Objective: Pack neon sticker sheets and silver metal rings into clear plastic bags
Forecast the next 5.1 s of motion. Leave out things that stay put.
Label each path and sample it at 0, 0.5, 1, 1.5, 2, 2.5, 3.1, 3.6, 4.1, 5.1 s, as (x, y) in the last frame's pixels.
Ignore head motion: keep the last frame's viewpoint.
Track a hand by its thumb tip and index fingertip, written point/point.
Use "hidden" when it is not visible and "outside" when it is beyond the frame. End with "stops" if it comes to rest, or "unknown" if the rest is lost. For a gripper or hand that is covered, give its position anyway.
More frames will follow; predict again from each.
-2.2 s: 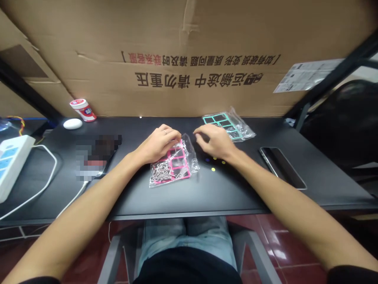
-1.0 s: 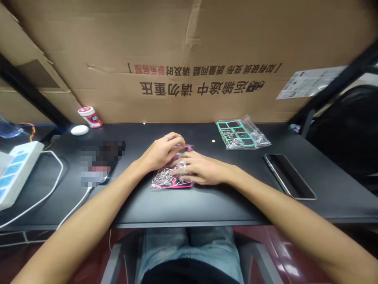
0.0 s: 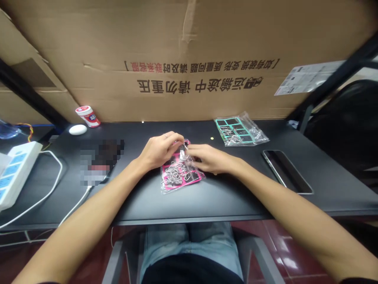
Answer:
small silver metal clasp: hidden hidden (190, 156) (209, 133) (203, 136) (203, 136) (203, 136) (203, 136) hidden hidden
small cluster of silver rings: hidden hidden hidden hidden hidden hidden hidden (190, 154) (204, 135) (199, 136)
left hand: (180, 144)/(182, 143) (180, 145)/(182, 143) (179, 145)/(181, 143) (179, 145)/(181, 145) (179, 145)/(181, 145) (179, 146)/(182, 145) (179, 146)/(182, 146) (180, 149)/(181, 149) stops
right hand: (187, 164)/(189, 164) (189, 161)/(185, 158) (190, 160)/(190, 160) (210, 134)/(206, 133) (189, 166)/(186, 165) (186, 166)/(188, 165) (189, 165)/(189, 160) (190, 162)/(192, 159) (206, 131)/(209, 129) (186, 170)/(188, 170)

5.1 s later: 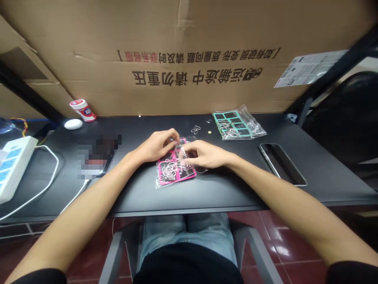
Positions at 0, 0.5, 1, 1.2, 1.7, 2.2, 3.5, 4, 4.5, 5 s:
bunch of silver metal rings: (173, 166) (188, 142) (191, 133) (198, 124) (197, 131) (200, 130) stops
right hand: (182, 164)/(184, 164) (191, 134)/(195, 136) (197, 127)/(199, 131) (208, 112)/(210, 118) (198, 139)/(193, 139) (189, 158)/(188, 157) (199, 129)/(198, 130) (190, 166)/(192, 165) (193, 157)/(188, 158) (193, 156)/(191, 157)

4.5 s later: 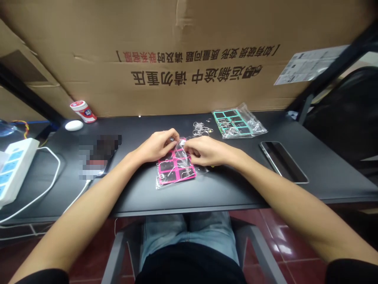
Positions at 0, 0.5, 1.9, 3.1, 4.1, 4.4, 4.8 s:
right hand: (193, 156)/(189, 157) (194, 155)/(191, 156) (196, 160)/(195, 156) (185, 168)/(185, 166) (190, 135)/(196, 137) (197, 124)/(202, 126) (184, 165)/(173, 162)

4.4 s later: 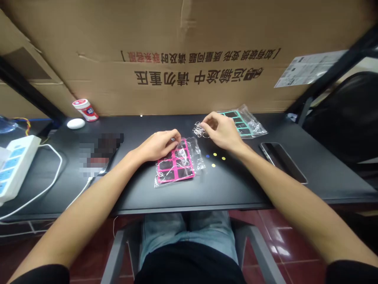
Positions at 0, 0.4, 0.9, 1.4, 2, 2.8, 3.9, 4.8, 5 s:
pink-bordered sticker sheet: (175, 165) (176, 167) (175, 170) (176, 167) (176, 167) (174, 168) (173, 146) (191, 112) (193, 120)
clear plastic bag: (178, 163) (177, 163) (175, 166) (179, 163) (178, 162) (183, 163) (178, 143) (171, 114) (150, 126)
left hand: (176, 144)/(178, 144) (177, 142)/(178, 142) (179, 142)/(180, 142) (178, 142)/(179, 142) (178, 141)/(179, 141) (179, 141)/(180, 142) (168, 126)/(169, 125) (159, 118)/(157, 125) (141, 126)/(136, 116)
right hand: (199, 124)/(203, 126) (185, 164)/(175, 162) (177, 170)/(172, 163) (186, 153)/(187, 155) (185, 162)/(177, 160) (185, 158)/(184, 160) (184, 143)/(188, 141) (202, 118)/(208, 122) (204, 117)/(210, 113)

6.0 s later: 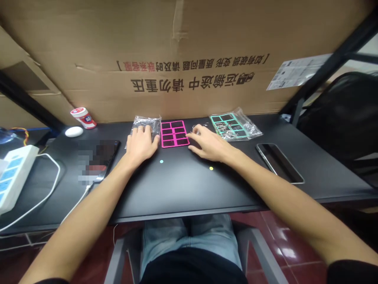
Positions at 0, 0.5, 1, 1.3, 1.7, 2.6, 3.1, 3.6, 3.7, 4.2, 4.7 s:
clear bag with teal sticker sheet: (234, 126) (230, 126) (229, 118) (230, 123) (231, 121) (187, 134) (186, 151) (185, 165) (183, 165) (180, 170) (179, 171)
left hand: (159, 136)/(152, 133) (162, 133)/(160, 122) (163, 133)/(159, 117) (163, 133)/(160, 118) (164, 134)/(161, 118) (168, 127)/(165, 119) (169, 133)/(170, 129) (174, 140)/(176, 138) (175, 143)/(180, 137) (180, 151)/(189, 150) (181, 148)/(186, 149)
right hand: (190, 145)/(187, 137) (237, 123)/(247, 118) (246, 111)/(253, 109) (246, 116)/(250, 114) (248, 114)/(251, 115) (203, 120)/(203, 124) (195, 144)/(203, 143) (190, 160)/(180, 150) (189, 163)/(178, 152) (187, 166)/(176, 159) (185, 173)/(174, 169)

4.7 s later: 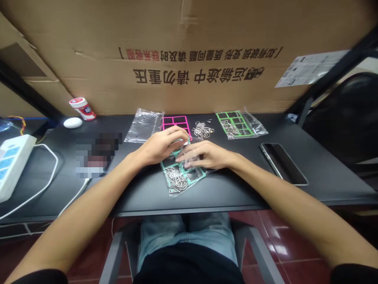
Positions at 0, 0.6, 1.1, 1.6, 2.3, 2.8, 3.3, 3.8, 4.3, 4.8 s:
few silver metal rings: hidden hidden (189, 161) (190, 154) (208, 126) hidden hidden hidden hidden hidden
few silver metal rings: hidden hidden hidden hidden hidden hidden (181, 166) (190, 153) (191, 151) (204, 123)
right hand: (186, 170)/(175, 165) (187, 170)/(186, 168) (189, 169)/(188, 167) (191, 163)/(192, 161) (208, 121)/(212, 124) (195, 147)/(194, 145) (184, 169)/(180, 165) (191, 160)/(187, 156) (193, 159)/(189, 155) (203, 122)/(206, 118)

